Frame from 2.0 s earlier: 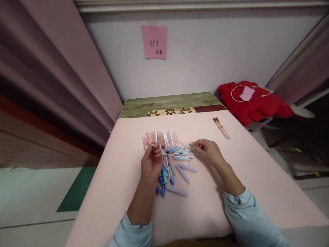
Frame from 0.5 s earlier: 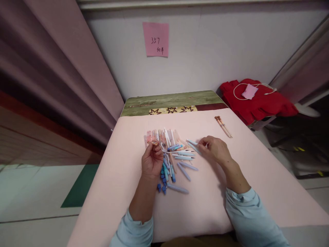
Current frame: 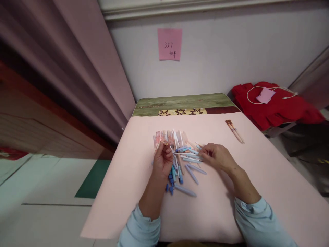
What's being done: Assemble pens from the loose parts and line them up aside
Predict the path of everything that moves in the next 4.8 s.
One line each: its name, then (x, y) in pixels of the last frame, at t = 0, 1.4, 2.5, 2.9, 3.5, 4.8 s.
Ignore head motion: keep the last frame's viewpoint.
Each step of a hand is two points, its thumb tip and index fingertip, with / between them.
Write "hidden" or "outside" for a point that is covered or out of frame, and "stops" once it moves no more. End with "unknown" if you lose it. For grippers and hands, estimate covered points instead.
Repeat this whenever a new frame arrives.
peach patterned pen body: (165, 143) (163, 142) (170, 145) stops
peach lower pen barrel: (200, 147) (204, 147) (194, 150) (194, 150) (192, 151) (189, 154)
left hand: (163, 143)/(165, 145) (160, 143)/(161, 143) (172, 144)/(172, 146) (172, 144)/(172, 146) (174, 145)/(172, 147) (175, 145)/(175, 145)
right hand: (201, 154)/(203, 157) (212, 151)/(212, 151) (198, 152)/(197, 150) (197, 152)/(195, 150) (193, 152)/(193, 151) (190, 156)/(191, 156)

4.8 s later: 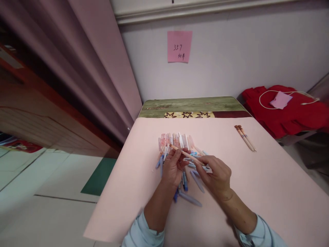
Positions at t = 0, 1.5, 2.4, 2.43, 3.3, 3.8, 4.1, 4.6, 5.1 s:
peach patterned pen body: (178, 150) (177, 150) (179, 150) (179, 150) (182, 149) (183, 150) (179, 147) (158, 151) (158, 148)
peach lower pen barrel: (196, 161) (193, 158) (195, 161) (195, 161) (190, 162) (191, 161) (190, 161) (162, 169) (161, 164)
left hand: (182, 150)/(182, 150) (181, 149)/(181, 150) (184, 152)/(185, 152) (184, 152)/(185, 152) (187, 153)/(188, 155) (188, 153)/(189, 157) (182, 148)/(184, 150) (160, 151)/(162, 152) (160, 148)/(162, 149)
right hand: (198, 163)/(199, 163) (197, 161)/(197, 161) (195, 163)/(195, 160) (195, 163)/(194, 160) (190, 165)/(192, 171) (191, 163)/(191, 170) (203, 156)/(198, 158) (213, 158)/(210, 157) (203, 162)/(201, 161)

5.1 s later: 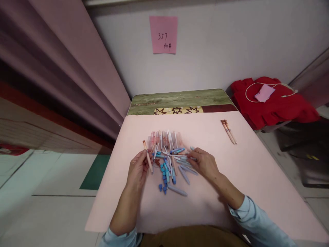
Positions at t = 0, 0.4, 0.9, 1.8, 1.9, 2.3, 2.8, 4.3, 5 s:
peach patterned pen body: (147, 150) (168, 158) (183, 159) (184, 159) (184, 159) (187, 159) (185, 160) (189, 165) (196, 164)
peach lower pen barrel: (150, 165) (178, 166) (190, 168) (193, 168) (193, 166) (196, 167) (194, 168) (197, 174) (204, 174)
brown bear pen topper: (157, 162) (157, 162) (157, 162) (163, 155) (168, 154) (175, 155) (177, 155) (185, 159) (193, 157)
left hand: (148, 150)/(151, 150) (175, 160)/(174, 160) (147, 163)/(148, 161) (164, 159)/(165, 155) (168, 157)/(167, 154) (173, 154)/(174, 149) (177, 155)/(178, 149) (183, 155)/(183, 152) (191, 153)/(190, 152)
right hand: (190, 158)/(188, 157) (181, 169)/(180, 162) (190, 171)/(189, 169) (194, 171)/(193, 170) (195, 170)/(194, 169) (198, 169)/(196, 167) (197, 172)/(195, 170) (198, 178)/(195, 176) (205, 175)/(201, 176)

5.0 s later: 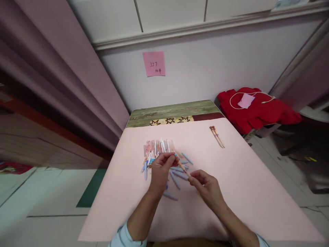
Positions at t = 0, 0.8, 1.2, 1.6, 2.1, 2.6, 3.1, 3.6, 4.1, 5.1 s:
peach patterned pen body: (182, 166) (188, 167) (185, 163) (184, 164) (183, 164) (183, 165) (208, 144) (214, 132) stops
peach lower pen barrel: (189, 176) (195, 176) (192, 178) (190, 179) (189, 177) (189, 178) (212, 154) (219, 142) stops
brown bear pen topper: (177, 159) (182, 158) (180, 153) (179, 155) (178, 154) (179, 156) (204, 135) (210, 127) stops
left hand: (175, 156)/(175, 155) (180, 156)/(180, 156) (190, 165)/(181, 152) (189, 166)/(180, 154) (187, 166)/(178, 152) (187, 168)/(179, 152) (168, 166)/(159, 152) (132, 177)/(123, 172) stops
right hand: (190, 177)/(189, 179) (197, 179)/(194, 175) (193, 180)/(191, 180) (192, 182)/(190, 182) (192, 180)/(190, 176) (190, 180)/(191, 183) (213, 158)/(214, 159) (225, 139)/(225, 140) stops

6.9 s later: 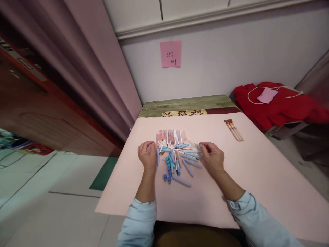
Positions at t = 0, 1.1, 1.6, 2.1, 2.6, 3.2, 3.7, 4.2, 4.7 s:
thin white pen refill: hidden (161, 146) (188, 150) (184, 149) (177, 150) (177, 151) (192, 144) (188, 142) (187, 148)
left hand: (154, 144)/(155, 144) (160, 153)/(163, 154) (185, 153)/(189, 153) (177, 150)/(177, 150) (168, 150)/(170, 148) (181, 156)/(183, 155) (154, 146)/(154, 146) (156, 147)/(156, 146) (167, 149)/(164, 144)
right hand: (202, 146)/(201, 145) (202, 146)/(200, 146) (190, 154)/(188, 151) (193, 151)/(191, 151) (184, 157)/(182, 157) (184, 157)/(184, 157) (199, 147)/(198, 148) (192, 147)/(191, 148) (194, 150)/(193, 152)

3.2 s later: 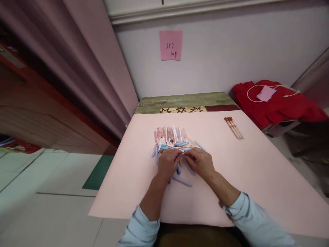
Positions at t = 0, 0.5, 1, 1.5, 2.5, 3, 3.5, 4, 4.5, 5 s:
thin white pen refill: (177, 150) (192, 141) (188, 140) (188, 146) (184, 145) hidden hidden hidden hidden hidden
periwinkle pen barrel: hidden (181, 144) (181, 144) (181, 144) (181, 144) (181, 145) (195, 145) (193, 146) (193, 146) hidden
left hand: (182, 155)/(183, 154) (153, 144)/(153, 144) (156, 145)/(155, 144) (167, 147)/(164, 142) (155, 144)/(155, 141) stops
right hand: (185, 156)/(185, 156) (200, 145)/(199, 146) (192, 145)/(191, 146) (195, 148)/(194, 150) (192, 147)/(190, 147) (186, 144)/(185, 144) (201, 148)/(200, 147) (193, 155)/(192, 154) (197, 151)/(195, 146) (201, 149)/(199, 148)

